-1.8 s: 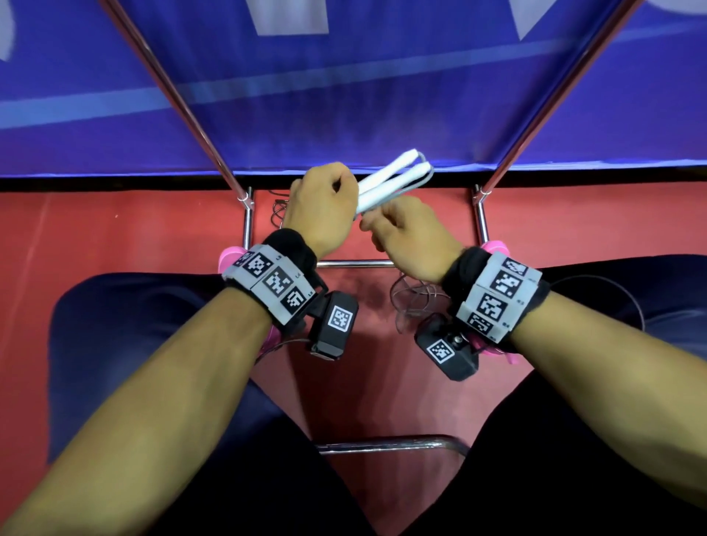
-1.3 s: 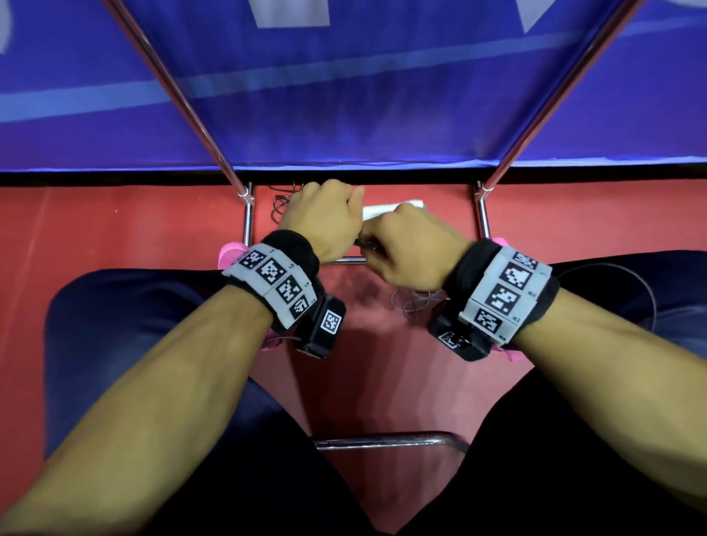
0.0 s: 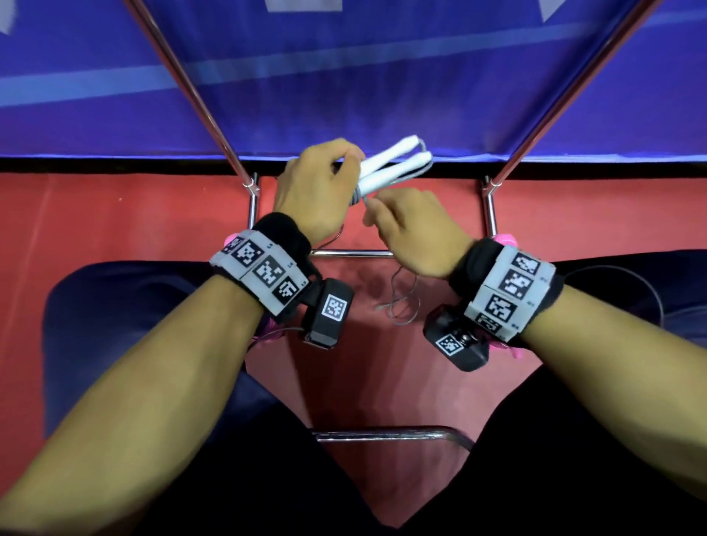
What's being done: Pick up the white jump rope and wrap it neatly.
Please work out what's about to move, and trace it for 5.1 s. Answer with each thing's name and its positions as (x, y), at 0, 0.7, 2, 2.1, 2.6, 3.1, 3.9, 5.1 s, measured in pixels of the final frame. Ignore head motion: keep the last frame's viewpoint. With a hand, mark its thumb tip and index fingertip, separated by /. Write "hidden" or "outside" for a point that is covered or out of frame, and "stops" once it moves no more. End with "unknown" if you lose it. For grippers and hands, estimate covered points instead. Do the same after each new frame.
white jump rope with gray cord: (370, 180) (401, 243) (382, 175) (381, 178) (382, 193) (358, 209) (386, 187) (382, 241)
left hand: (355, 154)/(354, 180) (429, 196)/(364, 233) (380, 145)/(385, 174) (382, 146)/(384, 175) (384, 164)/(368, 209) (350, 183)/(332, 209) (384, 143)/(374, 189) (384, 203)/(353, 235)
right hand: (370, 207)/(377, 230) (394, 222)/(420, 219) (386, 175)/(384, 199) (385, 176)/(384, 201) (374, 200)/(372, 241) (382, 230)/(383, 224) (399, 177)/(394, 191) (387, 221)/(396, 223)

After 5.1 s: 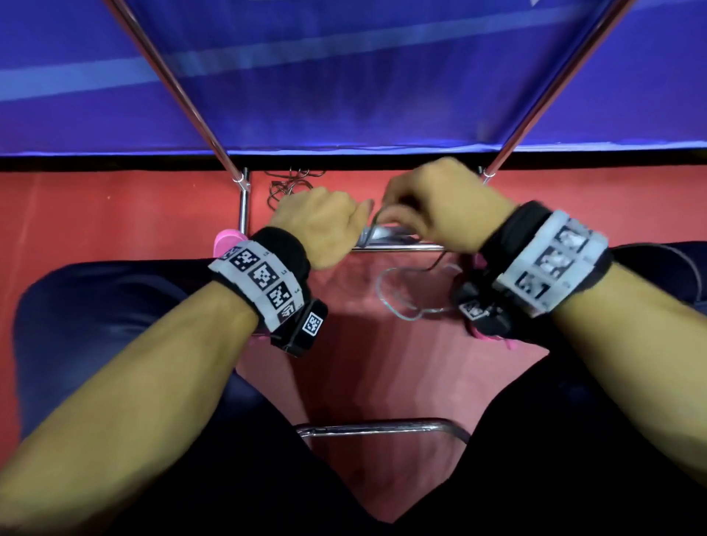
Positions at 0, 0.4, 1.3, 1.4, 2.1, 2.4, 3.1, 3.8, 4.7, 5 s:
white jump rope with gray cord: (369, 234) (385, 189) (370, 185) (367, 182) (366, 223) (391, 235) (361, 182) (367, 188) (391, 205) (374, 186)
left hand: (371, 196)/(340, 229) (394, 159)/(372, 205) (373, 138)/(383, 198) (374, 131)/(375, 196) (370, 190)/(344, 221) (398, 194)/(346, 231) (345, 140)/(325, 195) (383, 166)/(361, 199) (431, 204)/(389, 224) (386, 165)/(395, 158)
right hand: (374, 214)/(383, 216) (399, 179)/(401, 196) (390, 196)/(375, 203) (389, 189)/(378, 204) (373, 236)/(382, 236) (391, 215)/(417, 212) (383, 204)/(396, 211) (381, 217)/(392, 222) (396, 183)/(425, 195) (396, 171)/(396, 200)

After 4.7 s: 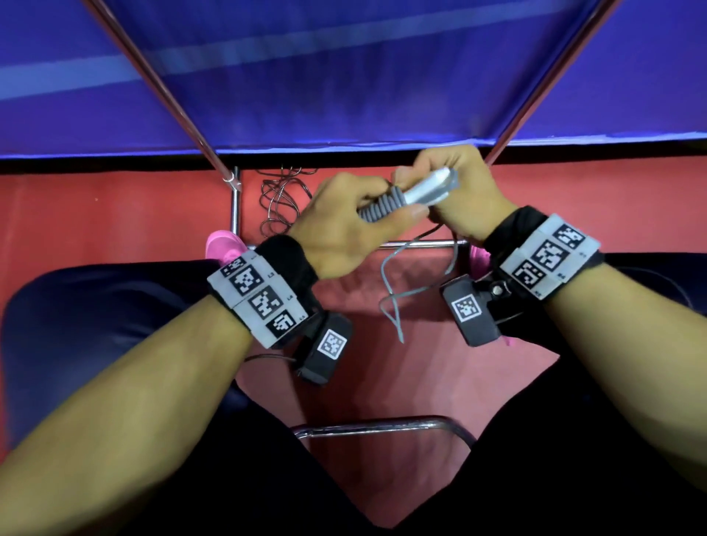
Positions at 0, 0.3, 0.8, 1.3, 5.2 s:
white jump rope with gray cord: (382, 206) (365, 186) (351, 182) (339, 185) (323, 135)
left hand: (423, 204)/(381, 226) (377, 165)/(386, 157) (364, 167)/(347, 195) (344, 136)/(355, 168) (320, 90)/(322, 119)
right hand: (388, 183)/(417, 195) (388, 170)/(388, 200) (388, 214)/(393, 221) (339, 261)/(357, 197) (354, 135)/(361, 159)

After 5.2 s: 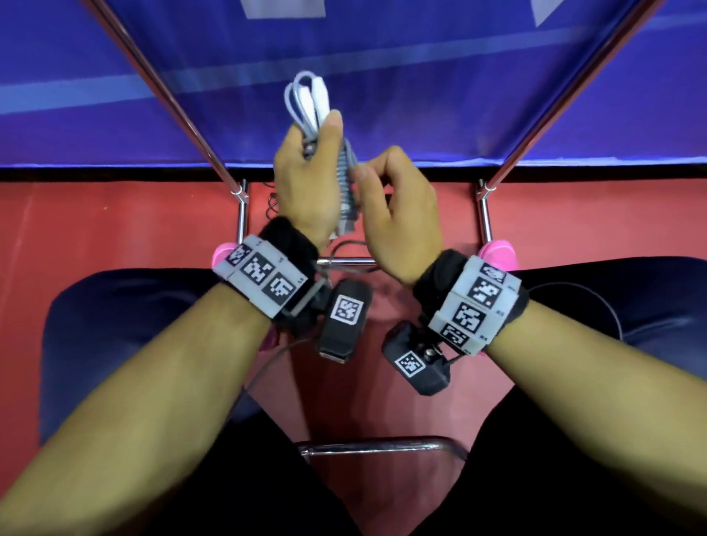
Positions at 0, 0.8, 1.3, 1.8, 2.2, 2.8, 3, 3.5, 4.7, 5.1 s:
white jump rope with gray cord: (335, 164) (375, 239) (421, 264) (381, 223) (386, 223) (401, 197) (386, 208) (369, 232) (384, 247) (416, 250)
left hand: (333, 119)/(335, 148) (380, 260)/(368, 252) (433, 257)/(402, 281) (378, 179)/(380, 213) (380, 170)/(393, 197) (405, 181)/(418, 195) (392, 164)/(403, 187) (392, 189)/(391, 216) (393, 260)/(382, 246) (441, 245)/(389, 272)
right hand: (366, 165)/(372, 188) (394, 278)/(395, 276) (414, 229)/(434, 239) (396, 217)/(415, 232) (363, 306)/(401, 230) (371, 263)/(397, 222) (355, 275)/(383, 232) (377, 275)/(377, 248) (399, 272)/(400, 268) (406, 224)/(434, 228)

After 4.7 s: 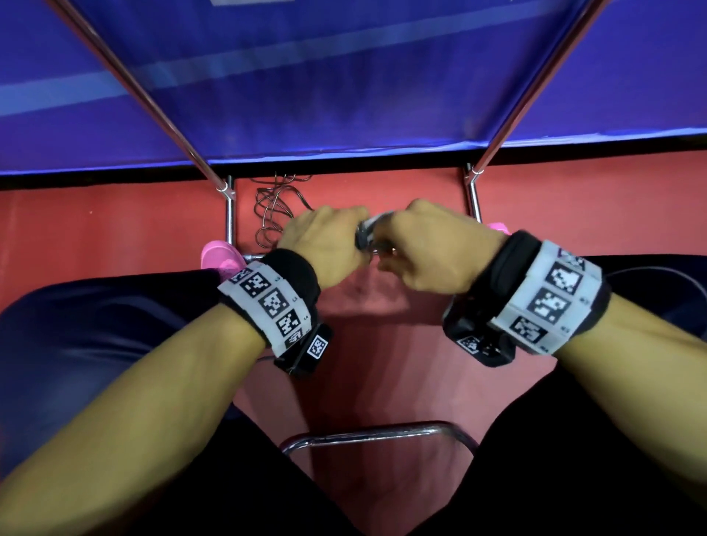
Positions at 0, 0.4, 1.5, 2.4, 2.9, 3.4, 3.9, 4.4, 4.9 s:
white jump rope with gray cord: (366, 233) (396, 233) (342, 213) (361, 196) (344, 193) (353, 199) (365, 215) (366, 204) (371, 202)
left hand: (377, 246)/(365, 233) (419, 225)/(370, 257) (351, 236)/(349, 217) (401, 197)/(385, 172) (377, 190)/(354, 183) (390, 191)/(370, 184) (385, 167)/(374, 186) (358, 153)/(381, 142) (365, 153)/(382, 139)
right hand: (381, 257)/(383, 253) (384, 207)/(413, 210) (373, 245)/(382, 251) (391, 178)/(405, 204) (384, 196)/(401, 194) (394, 168)/(421, 143) (384, 157)/(385, 141) (395, 152)/(383, 144) (396, 149)/(405, 124)

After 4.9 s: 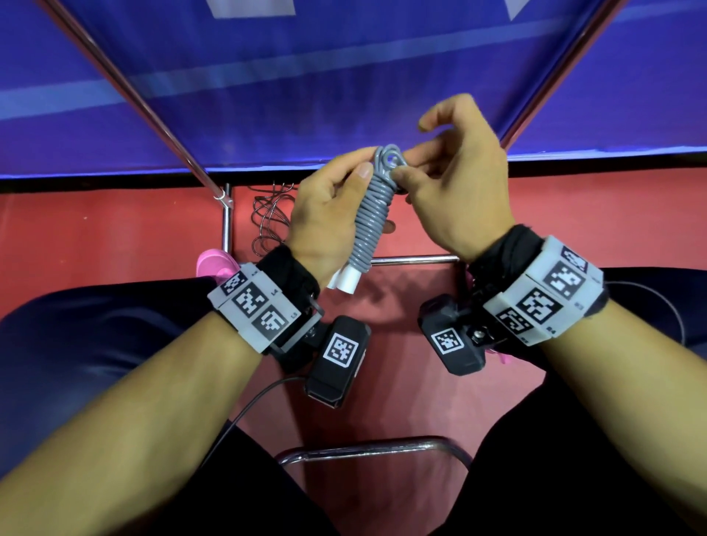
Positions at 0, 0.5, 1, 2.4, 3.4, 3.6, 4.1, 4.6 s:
white jump rope with gray cord: (370, 219) (369, 222) (357, 213) (342, 191) (349, 205) (347, 199) (355, 216) (348, 215)
left hand: (365, 171)/(382, 157) (368, 179)/(383, 151) (363, 157)/(373, 158) (373, 195)/(369, 179) (339, 226)/(338, 212) (348, 219)/(339, 207) (351, 225)/(345, 213) (352, 222)/(344, 220)
right hand: (396, 167)/(406, 143) (400, 171)/(401, 176) (392, 168)/(382, 149) (352, 165)/(395, 214) (346, 220)/(373, 239) (344, 205)/(368, 231) (358, 222)/(363, 248) (345, 198)/(364, 231)

